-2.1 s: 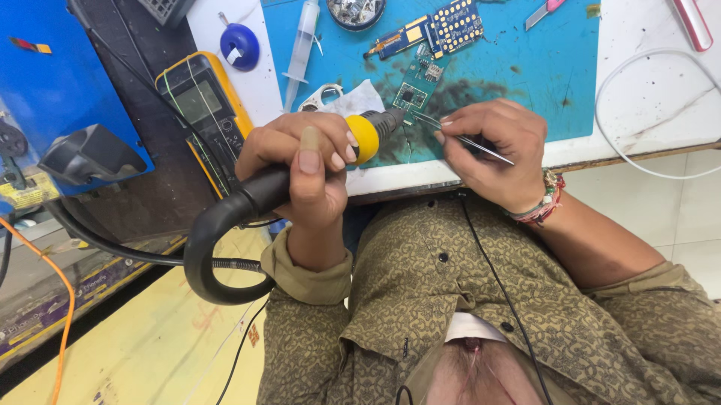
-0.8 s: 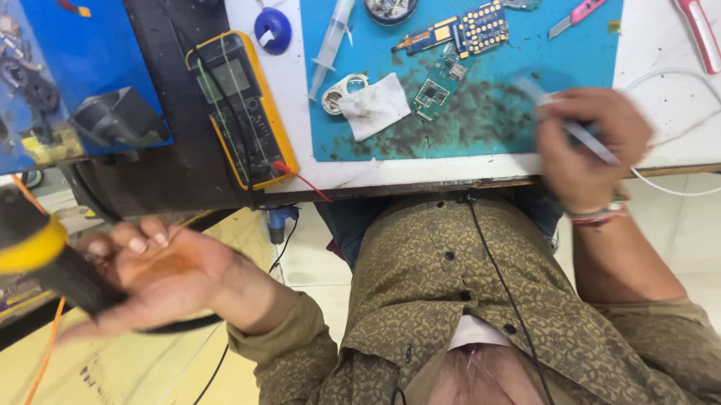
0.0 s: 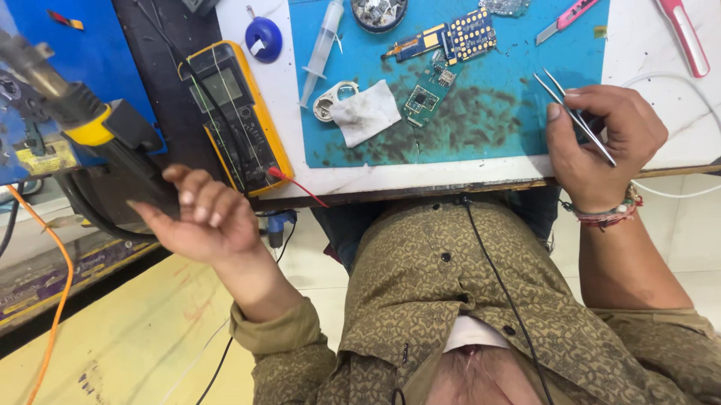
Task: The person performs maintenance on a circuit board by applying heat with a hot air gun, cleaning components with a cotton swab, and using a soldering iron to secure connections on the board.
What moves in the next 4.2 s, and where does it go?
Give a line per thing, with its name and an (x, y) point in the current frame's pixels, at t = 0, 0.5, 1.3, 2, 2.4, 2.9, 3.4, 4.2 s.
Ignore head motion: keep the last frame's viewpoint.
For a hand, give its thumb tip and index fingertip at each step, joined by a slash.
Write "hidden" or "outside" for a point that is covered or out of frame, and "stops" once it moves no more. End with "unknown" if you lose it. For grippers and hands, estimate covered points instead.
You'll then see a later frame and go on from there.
metal tweezers: (579, 120) (580, 101) hidden hidden (584, 70) stops
black soldering iron: hidden hidden hidden hidden (618, 63) (514, 123) (488, 158) (482, 155)
left hand: (126, 206)/(170, 183) (367, 141)/(356, 109) (384, 142)/(375, 128) (385, 132)/(373, 114) (408, 134)/(387, 108) (418, 131)/(392, 103) stops
right hand: (562, 109)/(572, 104) (558, 97)/(578, 83) unknown

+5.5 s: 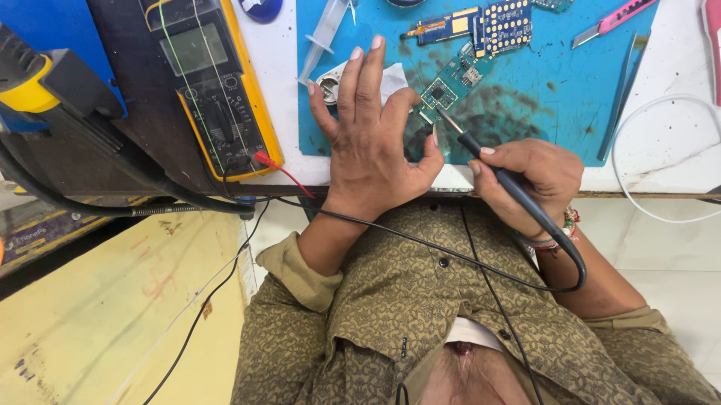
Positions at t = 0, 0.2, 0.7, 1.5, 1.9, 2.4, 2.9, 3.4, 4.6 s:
black soldering iron: (495, 170) (494, 169) (494, 170) (495, 170) (494, 168) (495, 168) (495, 168) (494, 169) (517, 167)
left hand: (432, 134)/(411, 99) (432, 135)/(411, 99) (433, 134)/(412, 101) (432, 135)/(411, 100) (431, 136)/(411, 99) (433, 136)/(412, 99) (433, 135)/(412, 98) (433, 135)/(412, 100) (431, 140)/(419, 116)
right hand: (477, 161)/(491, 152) (477, 160)/(491, 152) (476, 162)/(488, 154) (477, 162)/(489, 154) (476, 161)/(489, 152) (478, 161)/(490, 152) (477, 160)/(490, 151) (476, 162)/(488, 153) (500, 156)/(517, 145)

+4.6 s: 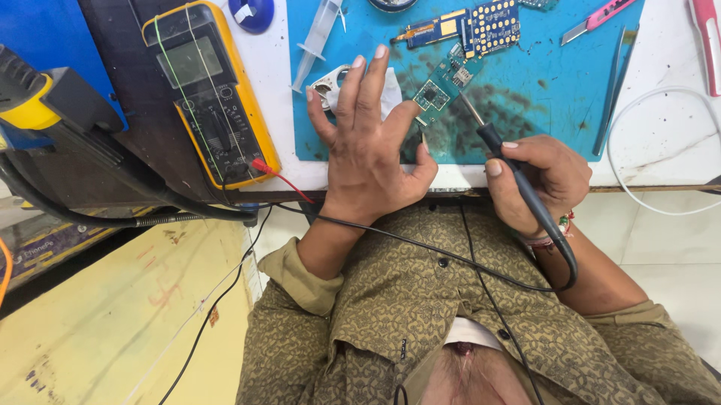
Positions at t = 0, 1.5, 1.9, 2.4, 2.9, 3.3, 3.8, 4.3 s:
green circuit board: (442, 84) (434, 82) (425, 86) stops
blue keypad circuit board: (472, 29) (452, 0) (454, 11) stops
left hand: (424, 143)/(411, 120) (428, 90)/(430, 19) (434, 135)/(410, 41) (429, 136)/(408, 71) (427, 138)/(412, 113) stops
right hand: (494, 157)/(509, 145) (511, 156)/(523, 142) (507, 156)/(520, 139) (483, 153)/(496, 146) stops

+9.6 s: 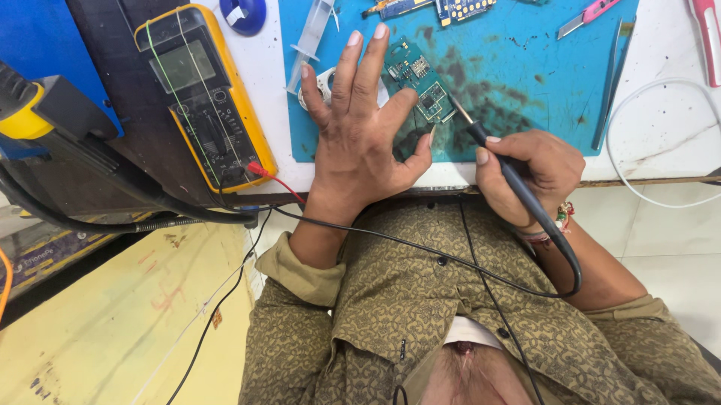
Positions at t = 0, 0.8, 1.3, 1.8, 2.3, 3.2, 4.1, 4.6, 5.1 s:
black soldering iron: (502, 164) (523, 166) (506, 185) (502, 165) (498, 165) stops
right hand: (482, 149)/(495, 144) (503, 138)/(513, 141) (494, 180)/(485, 168) (480, 151)/(495, 140) (479, 151)/(491, 141) stops

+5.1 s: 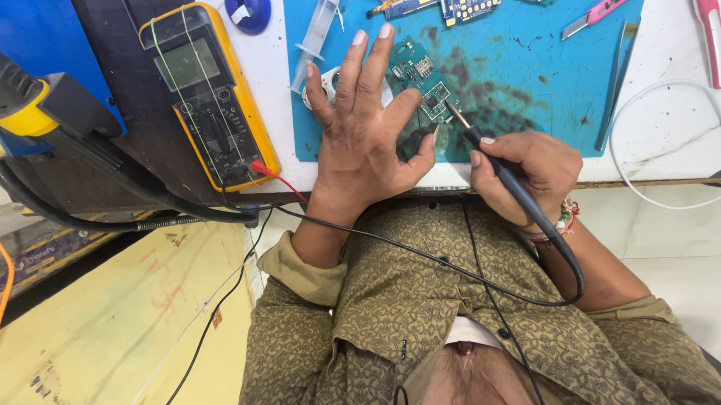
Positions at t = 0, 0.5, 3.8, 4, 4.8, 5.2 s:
green circuit board: (426, 82) (427, 84) (432, 100) (432, 98) stops
left hand: (427, 135)/(411, 110) (426, 135)/(411, 112) (433, 149)/(418, 109) (431, 147)/(419, 104) (444, 135)/(411, 67) (444, 135)/(413, 69)

